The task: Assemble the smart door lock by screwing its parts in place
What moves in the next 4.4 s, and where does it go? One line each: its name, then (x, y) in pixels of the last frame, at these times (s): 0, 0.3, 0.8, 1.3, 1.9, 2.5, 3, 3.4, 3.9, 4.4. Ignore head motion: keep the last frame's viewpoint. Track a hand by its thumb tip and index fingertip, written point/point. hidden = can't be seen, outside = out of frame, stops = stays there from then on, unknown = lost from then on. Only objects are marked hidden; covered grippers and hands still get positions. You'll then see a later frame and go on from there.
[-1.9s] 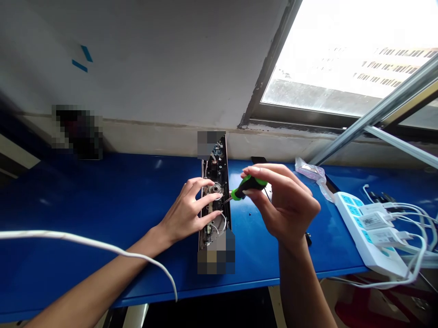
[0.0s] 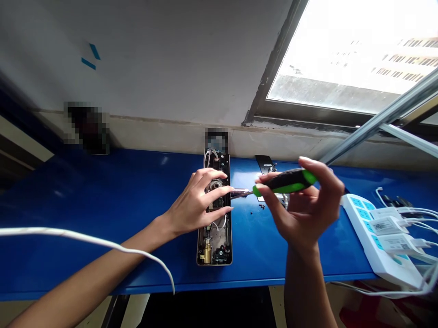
green and black screwdriver: (279, 184) (289, 187) (283, 190) (280, 174) (254, 165) (239, 166) (217, 174) (214, 171) (222, 175) (216, 167)
left hand: (229, 206)/(234, 191) (245, 203)/(247, 201) (248, 209)/(246, 208) (222, 206)/(228, 197) (210, 202)/(212, 199) (211, 206)/(214, 193) (209, 206)/(210, 196) (206, 203)/(210, 194) (200, 197)/(209, 192) (201, 197)/(209, 193)
right hand: (258, 192)/(296, 165) (274, 194)/(296, 168) (272, 196)/(285, 173) (258, 182)/(302, 145) (238, 173)/(269, 139) (226, 180)/(249, 139) (208, 187)/(214, 148) (223, 181)/(214, 150) (225, 177)/(225, 153) (234, 166)/(217, 141)

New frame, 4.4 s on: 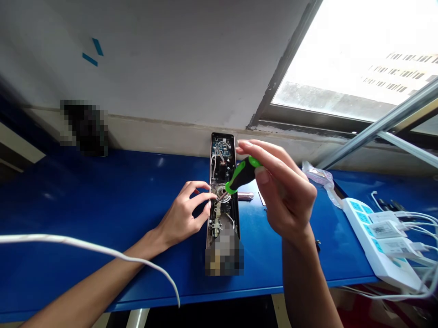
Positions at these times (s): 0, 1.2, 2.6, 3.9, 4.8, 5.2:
green and black screwdriver: (240, 176) (241, 176) (238, 180) (253, 211) (255, 227) (255, 227)
smart door lock body: (223, 200) (223, 203) (222, 203) (224, 217) stops
square brass cover plate: (266, 197) (266, 197) (266, 197) (266, 197) (268, 191) (229, 215)
left hand: (208, 203)/(217, 198) (210, 203)/(214, 194) (214, 196)/(215, 191) (237, 203)/(241, 201) (259, 200)/(258, 201) (224, 185)/(229, 187)
right hand: (257, 174)/(246, 149) (250, 177)/(240, 149) (222, 190)/(227, 162) (252, 213)/(251, 209) (270, 186)/(265, 178) (234, 206)/(230, 196)

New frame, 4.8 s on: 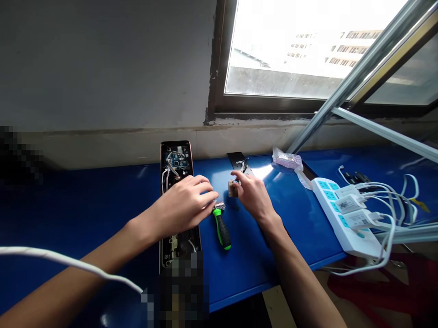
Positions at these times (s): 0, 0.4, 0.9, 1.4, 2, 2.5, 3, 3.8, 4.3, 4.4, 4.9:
square brass cover plate: (234, 189) (175, 230) (175, 227) (179, 230) stops
white wrapped connector cable: (250, 196) (250, 196) (250, 196) (250, 196) (250, 196) (248, 184) (223, 181) (206, 171) (221, 172) (229, 169) (223, 179)
left hand: (214, 203)/(217, 204) (170, 195)/(179, 196) (165, 202)/(167, 211) (168, 204)/(167, 215) (213, 197)/(212, 204) (228, 195)/(227, 199) (187, 153)/(195, 140) (171, 155)/(174, 161) (175, 161)/(174, 145) (174, 160)/(175, 143) (175, 165)/(180, 149)
right hand: (236, 183)/(230, 175) (180, 218)/(174, 208) (175, 224)/(170, 216) (175, 223)/(171, 217) (238, 183)/(236, 179) (245, 187)/(244, 182) (213, 170)/(207, 162) (173, 158)/(169, 152) (191, 153)/(183, 152) (192, 153)/(186, 152) (194, 159)/(184, 161)

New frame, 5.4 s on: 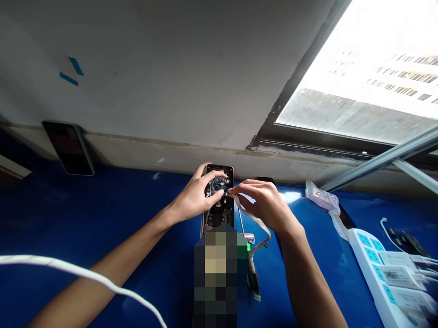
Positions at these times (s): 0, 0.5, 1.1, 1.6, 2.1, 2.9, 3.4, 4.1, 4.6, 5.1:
smart door lock body: (217, 248) (217, 249) (218, 249) (218, 249) (218, 250) (218, 251) (210, 257) stops
white wrapped connector cable: (267, 235) (261, 240) (261, 240) (256, 242) (263, 237) (260, 241) (258, 255) (258, 255) (265, 264) (244, 202)
black metal back plate: (268, 184) (268, 184) (268, 184) (268, 184) (268, 184) (268, 184) (268, 184) (291, 234) (305, 232) (292, 242)
left hand: (220, 192)/(225, 177) (221, 192)/(226, 178) (221, 192)/(226, 178) (221, 188)/(226, 176) (220, 187)/(228, 176) (219, 188)/(228, 176) (231, 193)/(246, 185) (279, 239)/(266, 243) (277, 251)/(259, 248) (222, 174)/(218, 195)
right hand: (238, 194)/(229, 196) (235, 195)/(229, 199) (236, 194)/(229, 199) (237, 197)/(229, 200) (236, 194)/(233, 198) (236, 197)/(237, 199) (249, 201)/(244, 193) (276, 235)/(293, 227) (294, 221)/(293, 220) (286, 224)/(272, 211)

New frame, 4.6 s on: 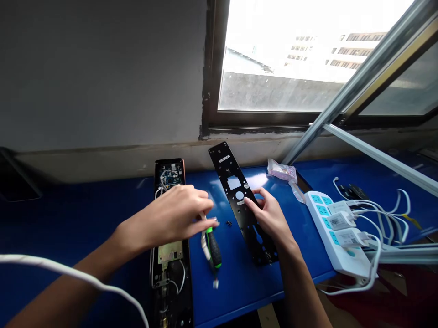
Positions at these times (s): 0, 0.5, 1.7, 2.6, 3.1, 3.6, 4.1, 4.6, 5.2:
smart door lock body: (170, 245) (170, 245) (170, 245) (170, 245) (170, 245) (170, 245) (153, 254) (141, 266) (141, 266)
white wrapped connector cable: (205, 239) (183, 188) (213, 210) (206, 207) (215, 207) (216, 202) (218, 209) (224, 231) (224, 231)
black metal back plate: (242, 202) (214, 212) (182, 224) (156, 242) (147, 256) (151, 259) (159, 254) stops
left hand: (215, 225)/(196, 225) (152, 166)/(154, 187) unknown
right hand: (242, 197)/(246, 196) (222, 199)/(219, 192) (197, 218)/(200, 206) (177, 224)/(184, 211) (181, 213)/(177, 208) (175, 215)/(174, 213) (179, 216)/(176, 218) (184, 222)/(183, 217) (181, 222)/(181, 218)

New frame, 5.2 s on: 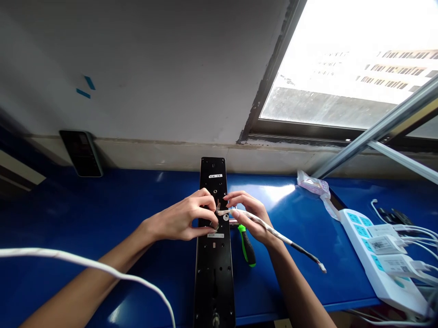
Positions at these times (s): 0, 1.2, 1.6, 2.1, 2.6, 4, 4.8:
green and black screwdriver: (246, 244) (246, 244) (246, 244) (246, 244) (246, 244) (345, 229) (338, 230)
smart door lock body: (198, 243) (199, 235) (198, 234) (200, 232) (200, 234) (201, 228) (201, 228)
white wrapped connector cable: (270, 229) (238, 239) stops
left hand: (214, 231)/(217, 231) (216, 196)/(210, 177) (218, 195)/(200, 171) (221, 195)/(213, 184) (222, 198)/(211, 181) (257, 228)/(259, 230) (257, 234)/(259, 233)
right hand: (231, 212)/(228, 210) (231, 213)/(225, 197) (227, 213)/(222, 201) (225, 208)/(222, 200) (225, 208)/(223, 198) (319, 216)/(337, 209) (307, 216)/(320, 210)

